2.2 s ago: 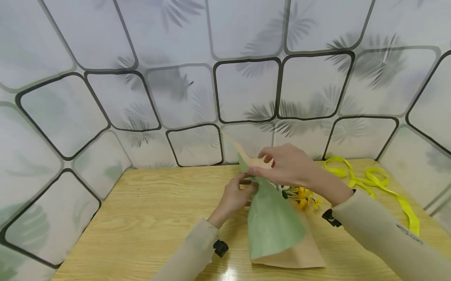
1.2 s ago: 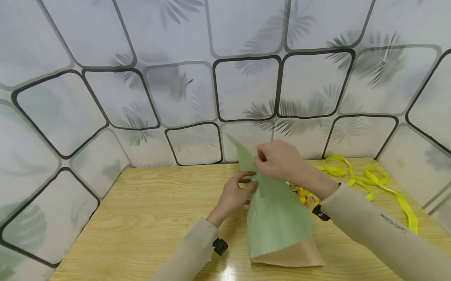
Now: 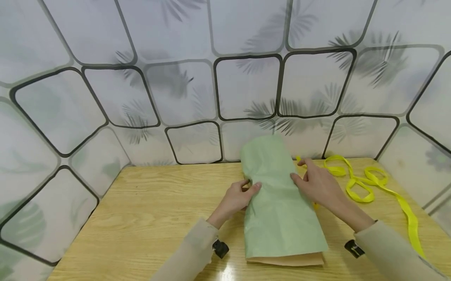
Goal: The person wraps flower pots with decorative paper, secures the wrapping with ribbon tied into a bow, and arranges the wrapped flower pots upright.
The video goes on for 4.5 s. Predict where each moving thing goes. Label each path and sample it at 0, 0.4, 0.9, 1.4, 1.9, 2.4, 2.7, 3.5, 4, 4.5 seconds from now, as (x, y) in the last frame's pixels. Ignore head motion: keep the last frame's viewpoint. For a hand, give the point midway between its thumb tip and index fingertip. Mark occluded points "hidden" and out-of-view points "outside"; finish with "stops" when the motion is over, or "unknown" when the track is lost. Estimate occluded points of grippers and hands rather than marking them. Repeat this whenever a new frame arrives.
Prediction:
green and peach wrapping paper: (278, 203) (278, 206) (275, 206) (272, 202) (271, 205) (271, 205) (271, 206) (271, 210) (268, 208) (263, 193)
bunch of yellow flowers: hidden hidden (309, 183) (307, 184) (309, 183) (309, 183) (306, 181) (300, 178) (293, 171) (285, 166)
left hand: (256, 181) (258, 182) (257, 183) (256, 181) (256, 185) (253, 188) (251, 180) (254, 184) (258, 188) (224, 163)
right hand: (294, 169) (282, 177) (267, 192) (269, 189) (266, 190) (269, 194) (268, 193) (264, 195) (267, 193) (273, 195)

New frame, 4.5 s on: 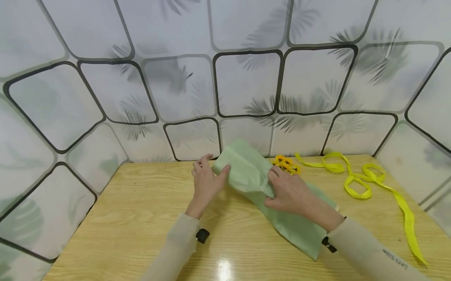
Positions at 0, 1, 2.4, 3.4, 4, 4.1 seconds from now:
green and peach wrapping paper: (262, 190) (262, 190) (249, 188) (243, 182) (239, 185) (239, 185)
bunch of yellow flowers: (285, 164) (269, 158) (262, 159) (257, 161) stops
left hand: (223, 161) (223, 184) (218, 183) (215, 178) (218, 176) (219, 175)
right hand: (272, 192) (267, 186) (250, 186) (239, 190) stops

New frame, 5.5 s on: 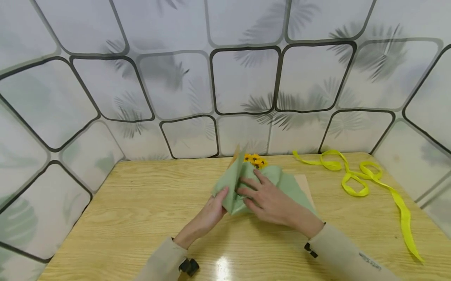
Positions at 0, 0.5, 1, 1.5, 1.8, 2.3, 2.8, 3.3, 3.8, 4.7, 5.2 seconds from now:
green and peach wrapping paper: (238, 189) (237, 191) (244, 191) (249, 192) (251, 192) (254, 189) stops
bunch of yellow flowers: (254, 161) (255, 161) (258, 159) (263, 163) (254, 161) (240, 158) (244, 158) (244, 158) (240, 158) stops
left hand: (234, 182) (235, 184) (240, 183) (245, 189) (245, 184) (249, 187) (257, 196) (256, 196) (252, 201) (251, 197) (251, 194)
right hand: (240, 195) (239, 192) (245, 194) (252, 193) (256, 197) (258, 195) (263, 183) (268, 187) (265, 186) (256, 193) (263, 197)

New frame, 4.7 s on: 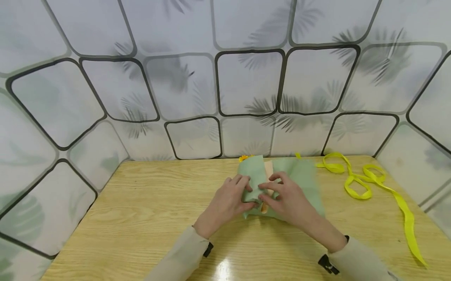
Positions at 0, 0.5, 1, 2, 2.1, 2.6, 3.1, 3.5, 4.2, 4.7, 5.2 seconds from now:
green and peach wrapping paper: (257, 187) (260, 190) (257, 190) (248, 195) (248, 195) (251, 196) (259, 195) (268, 197) (271, 195) stops
left hand: (254, 198) (254, 195) (252, 195) (240, 206) (242, 205) (246, 206) (255, 200) (256, 200) (262, 201) (260, 200) (263, 203)
right hand: (259, 194) (266, 198) (263, 199) (253, 203) (253, 205) (258, 205) (266, 195) (300, 187) (304, 201) (302, 195) (297, 186)

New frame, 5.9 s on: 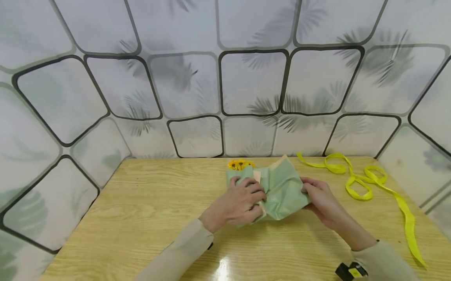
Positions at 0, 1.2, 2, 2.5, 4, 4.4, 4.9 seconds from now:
green and peach wrapping paper: (272, 193) (269, 192) (267, 194) (266, 193) (255, 193) (251, 194) (249, 193)
bunch of yellow flowers: (240, 165) (240, 165) (235, 163) (238, 161) (240, 161) (231, 164) (231, 163)
left hand: (262, 202) (261, 202) (255, 200) (258, 203) (246, 180) (244, 180) (243, 184)
right hand: (298, 183) (279, 175) (271, 175) (273, 177) (260, 189) (254, 194) (255, 200)

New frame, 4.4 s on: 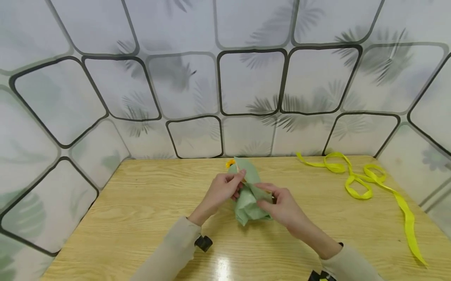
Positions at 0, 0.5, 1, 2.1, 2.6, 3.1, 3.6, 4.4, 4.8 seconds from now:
bunch of yellow flowers: (230, 164) (231, 163) (231, 164) (239, 163) (239, 165) (240, 164) (241, 163) (250, 163) (247, 162)
left hand: (244, 180) (242, 184) (244, 183) (242, 189) (246, 191) (249, 196) (251, 207) (248, 206) (245, 210)
right hand: (253, 194) (255, 200) (253, 209) (255, 204) (260, 198) (260, 202) (263, 205) stops

